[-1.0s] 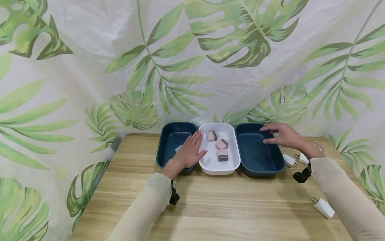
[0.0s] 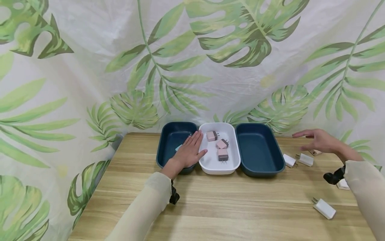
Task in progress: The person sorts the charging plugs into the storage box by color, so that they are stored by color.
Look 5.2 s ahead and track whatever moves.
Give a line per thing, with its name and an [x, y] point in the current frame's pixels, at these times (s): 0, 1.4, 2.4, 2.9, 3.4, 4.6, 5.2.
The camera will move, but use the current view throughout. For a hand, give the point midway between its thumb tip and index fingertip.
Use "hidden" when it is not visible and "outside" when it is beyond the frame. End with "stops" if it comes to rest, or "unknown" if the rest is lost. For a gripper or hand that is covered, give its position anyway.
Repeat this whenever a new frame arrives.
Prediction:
pink charging plug: [316, 152] [316, 152] [321, 155] [322, 156] [323, 156] [323, 154] [316, 151]
right hand: [286, 142] [303, 151] [309, 154] [308, 154] [308, 155] [306, 152] [299, 151]

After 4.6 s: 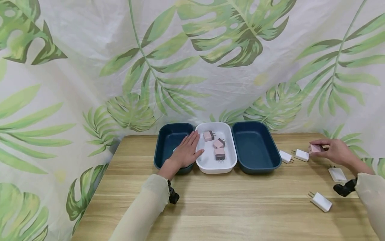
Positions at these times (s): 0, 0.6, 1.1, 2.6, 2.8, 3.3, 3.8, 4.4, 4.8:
pink charging plug: [316, 149] [309, 147] [299, 145] [267, 145] [263, 145] [253, 148] [243, 151] [233, 154] [229, 156]
right hand: [302, 149] [294, 147] [286, 145] [256, 145] [252, 146] [242, 148] [232, 151] [221, 155] [217, 156]

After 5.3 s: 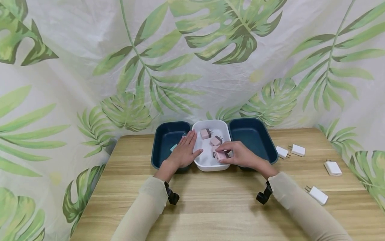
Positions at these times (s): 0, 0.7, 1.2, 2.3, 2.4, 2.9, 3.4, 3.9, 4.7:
pink charging plug: [223, 155] [221, 160] [216, 161] hidden hidden hidden hidden hidden hidden
right hand: [210, 156] [212, 156] [221, 154] [258, 153] [262, 154] [279, 161] [285, 167] [292, 176] [302, 188]

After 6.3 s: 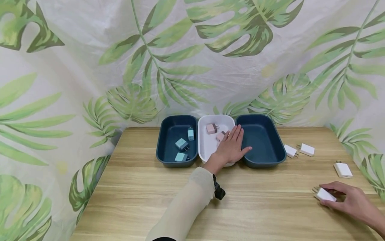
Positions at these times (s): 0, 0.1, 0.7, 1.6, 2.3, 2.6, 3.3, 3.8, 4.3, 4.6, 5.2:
white charging plug: [325, 196] [325, 196] [326, 195] [321, 182] [311, 166] [308, 160] [292, 147] [282, 141] [272, 136] [266, 134] [260, 132]
right hand: [311, 193] [311, 193] [312, 193] [307, 180] [298, 165] [295, 159] [280, 147] [270, 141] [260, 135] [254, 132] [248, 130]

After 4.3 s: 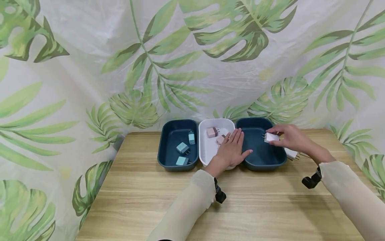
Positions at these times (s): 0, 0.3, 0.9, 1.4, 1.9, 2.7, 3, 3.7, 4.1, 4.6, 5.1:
white charging plug: [271, 138] [266, 136] [259, 134] [257, 133] stops
right hand: [260, 137] [254, 135] [248, 133] [246, 133] [244, 132] [247, 130] [251, 131] [262, 132] [271, 132] [280, 139] [283, 147]

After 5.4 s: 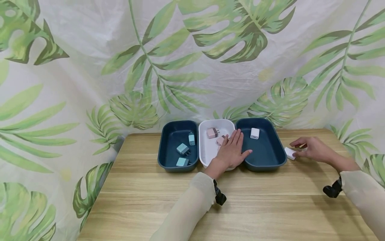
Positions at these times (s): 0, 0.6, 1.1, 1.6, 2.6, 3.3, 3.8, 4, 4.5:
white charging plug: [290, 153] [291, 152] [291, 152] [291, 152] [294, 147] [295, 138] [289, 135] [287, 134] [279, 135]
right hand: [283, 150] [281, 152] [280, 152] [280, 153] [285, 148] [286, 138] [279, 136] [277, 135] [270, 135]

